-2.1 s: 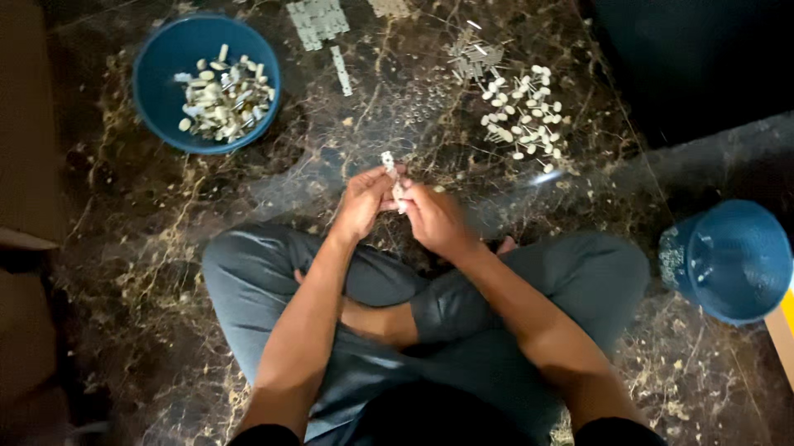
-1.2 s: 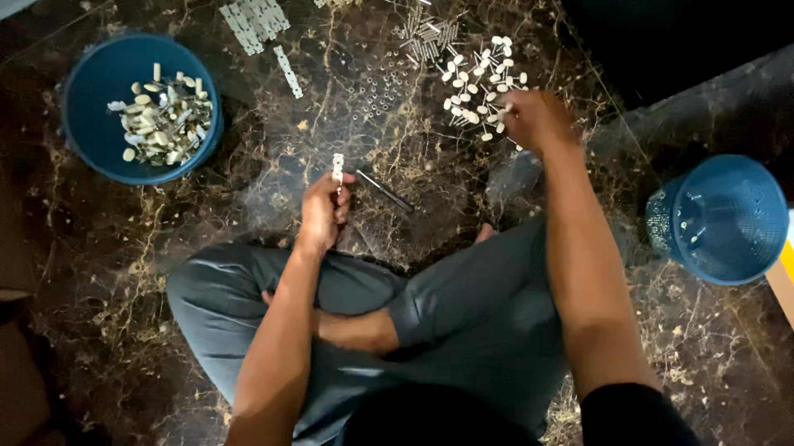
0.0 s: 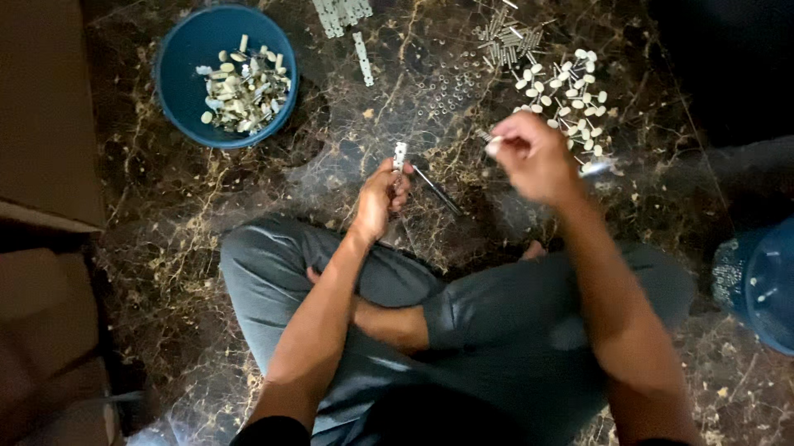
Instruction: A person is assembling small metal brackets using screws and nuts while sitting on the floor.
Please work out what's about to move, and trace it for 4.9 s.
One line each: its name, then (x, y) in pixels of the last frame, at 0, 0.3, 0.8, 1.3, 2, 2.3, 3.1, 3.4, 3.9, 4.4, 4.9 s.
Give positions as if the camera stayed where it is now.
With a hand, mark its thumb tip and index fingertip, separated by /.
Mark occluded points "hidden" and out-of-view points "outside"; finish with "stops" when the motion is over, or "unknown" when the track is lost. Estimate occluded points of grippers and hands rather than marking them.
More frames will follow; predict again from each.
perforated metal bracket: (399, 159) (407, 165) (407, 167) (403, 175) (402, 177) (405, 179) hidden hidden hidden hidden hidden
cream-headed screw peg: (491, 144) (419, 172) (417, 176) (412, 183) (412, 183) (414, 186) (408, 194) (413, 199) (418, 209) (412, 202) (413, 212)
left hand: (397, 176)/(409, 171) (404, 181)/(415, 187) (405, 184)/(411, 192) (397, 170)/(410, 204) (396, 174)/(408, 208) (401, 182)/(408, 210) (409, 193)/(417, 210) (413, 197)/(415, 215) (417, 206)/(410, 223) (404, 192)/(414, 209) (413, 211)/(409, 223)
right hand: (495, 148)/(492, 134) (420, 170)/(411, 164) (418, 173)/(410, 171) (416, 179)/(405, 182) (413, 181)/(407, 177) (418, 184)/(404, 181) (420, 199)/(410, 199) (418, 201)/(417, 199) (422, 209)/(425, 208) (416, 202)/(407, 195) (418, 206)/(422, 223)

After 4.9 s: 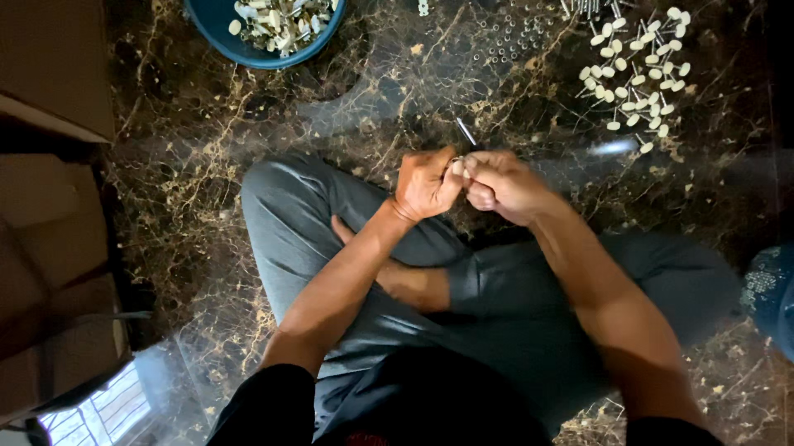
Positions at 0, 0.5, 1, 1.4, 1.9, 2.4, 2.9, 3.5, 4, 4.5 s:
perforated metal bracket: hidden hidden (462, 132) (460, 132) (454, 149) (449, 150) (457, 147) (456, 140) (452, 135) (449, 130)
cream-headed screw peg: (458, 167) (458, 148) (473, 144) (473, 140) (462, 155) (462, 156) (469, 151) (468, 148) (464, 144) (462, 142)
left hand: (460, 165)/(450, 178) (456, 150)/(458, 172) (453, 149)/(461, 140) (455, 144)/(460, 126) (452, 157)/(460, 143) (449, 162)/(457, 148) (451, 163)/(458, 147) (447, 156)/(464, 142) (444, 151)/(460, 139) (451, 130)/(458, 151)
right hand: (464, 161)/(466, 181) (468, 161)/(473, 159) (475, 144)/(467, 134) (469, 145)/(468, 132) (477, 156)/(455, 142) (466, 160)/(459, 159) (470, 148)/(466, 176) (475, 140)/(465, 157) (469, 144)/(465, 144) (490, 137)/(501, 154)

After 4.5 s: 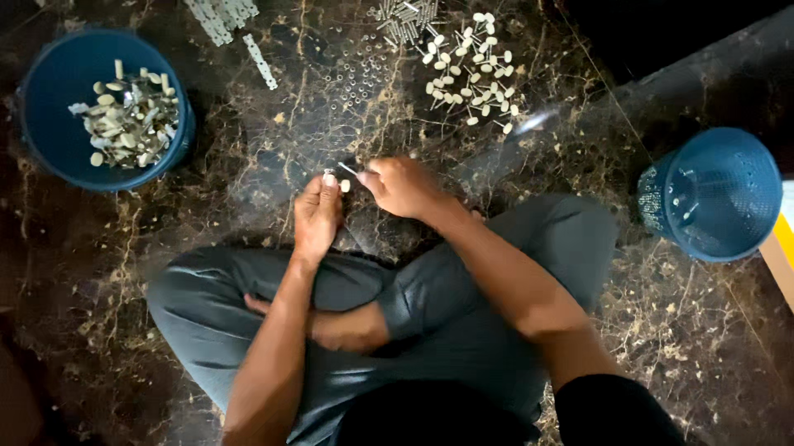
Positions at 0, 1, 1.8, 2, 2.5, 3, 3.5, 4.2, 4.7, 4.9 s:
perforated metal bracket: (329, 180) (326, 172) (321, 169) (318, 170) (326, 169) (332, 173) (339, 176) (318, 171) stops
cream-headed screw peg: (345, 186) (339, 169) (334, 164) (330, 163) (339, 172) (346, 176) (352, 179) (331, 172) stops
small metal pin: hidden hidden hidden (403, 9) (347, 160) (345, 160) (343, 165) hidden hidden hidden
small metal nut: hidden hidden hidden hidden hidden hidden hidden hidden (332, 116) (320, 144)
left hand: (330, 180)/(345, 195) (328, 180)/(341, 184) (322, 175)/(339, 176) (320, 174)/(337, 175) (323, 177)/(333, 172) (332, 182)/(337, 172) (338, 186)/(346, 174) (315, 188)/(321, 173) stops
right hand: (363, 174)/(381, 184) (406, 86)/(403, 85) (407, 69)/(397, 38) (418, 50)/(413, 21) (356, 163)/(348, 155) (343, 164)/(340, 158) (338, 179)/(332, 173) (335, 108)/(332, 110) (334, 116)/(336, 118) (328, 144)/(320, 146)

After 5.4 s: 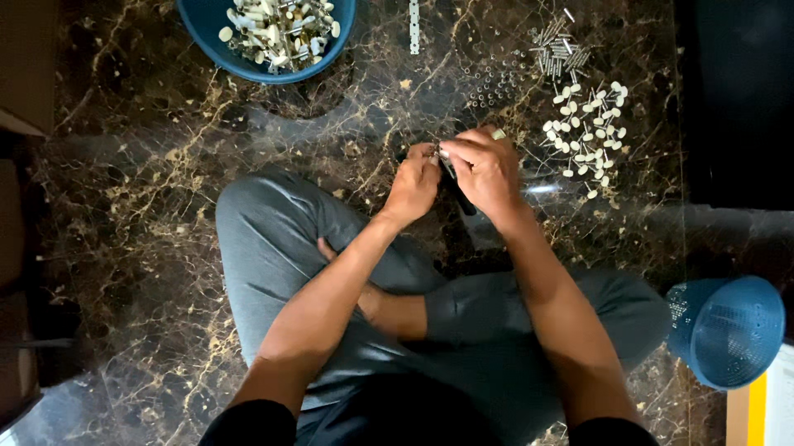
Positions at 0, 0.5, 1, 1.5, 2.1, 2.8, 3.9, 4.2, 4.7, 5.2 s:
cream-headed screw peg: hidden hidden hidden hidden hidden (448, 156) (442, 155) (440, 156) (428, 158) (429, 158)
black-handled screwdriver: (460, 195) (460, 195) (460, 195) (460, 195) (460, 195) (459, 180) (462, 163) (462, 163) (461, 166) (465, 173)
left hand: (431, 164)/(439, 156) (432, 166)/(438, 158) (432, 165)/(434, 150) (431, 167)/(436, 150) (433, 158)/(442, 144) (428, 166)/(439, 156) (426, 163)/(432, 154) (427, 162)/(431, 150) (430, 164)/(427, 142) (430, 166)/(426, 140)
right hand: (450, 148)/(439, 146) (454, 151)/(442, 154) (449, 151)/(444, 148) (446, 154)/(445, 144) (445, 149)/(446, 139) (455, 180)/(464, 153) (467, 184)/(456, 160) (466, 182)/(456, 161) (468, 175)/(463, 160) (468, 185)/(471, 167)

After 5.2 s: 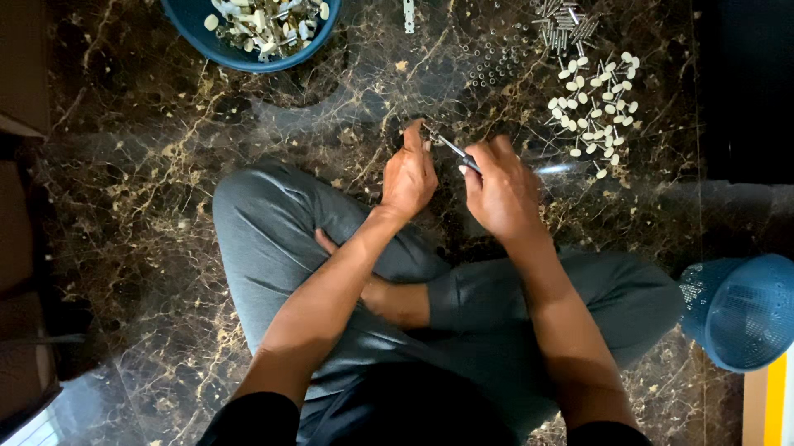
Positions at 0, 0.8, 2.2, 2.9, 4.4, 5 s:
right hand: (467, 171)/(469, 153) (462, 169)/(473, 154) (469, 169)/(473, 155) (465, 169)/(472, 157) (461, 162)/(467, 163) (455, 167)/(453, 163)

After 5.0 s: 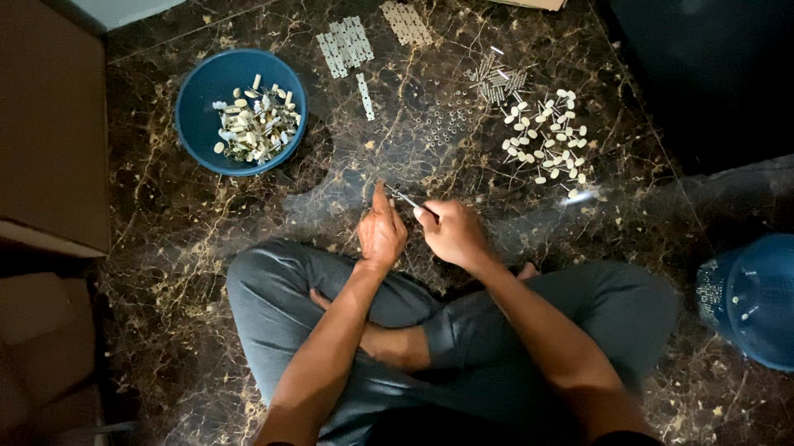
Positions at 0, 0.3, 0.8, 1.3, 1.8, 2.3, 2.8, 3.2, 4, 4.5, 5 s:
perforated metal bracket: (388, 195) (383, 190) (382, 185) (388, 184) (391, 186) (392, 188) (403, 188) stops
cream-headed screw peg: (391, 203) (385, 196) (395, 183) (400, 181) (406, 183) (405, 188) (415, 193) (412, 193) (411, 194) (411, 191) (413, 186)
black-handled screwdriver: (419, 209) (424, 202) (445, 199) (443, 204) stops
cream-headed screw peg: hidden hidden hidden hidden hidden hidden hidden hidden (519, 156) (510, 166) (482, 158)
left hand: (392, 207)/(382, 184) (387, 202)/(376, 183) (383, 193)/(379, 181) (399, 196)/(389, 176) (401, 198)/(391, 178) (396, 195)/(393, 182) (404, 195)/(410, 195) (400, 197)/(406, 197) stops
right hand: (420, 213)/(421, 211) (429, 205)/(422, 202) (449, 204)/(449, 192) (443, 203)/(452, 190) (448, 201)/(456, 190) (479, 216)/(478, 211) (544, 154)/(536, 160) (532, 149)/(527, 148) (512, 160)/(520, 154) (511, 165)/(512, 159) (490, 161)/(489, 155)

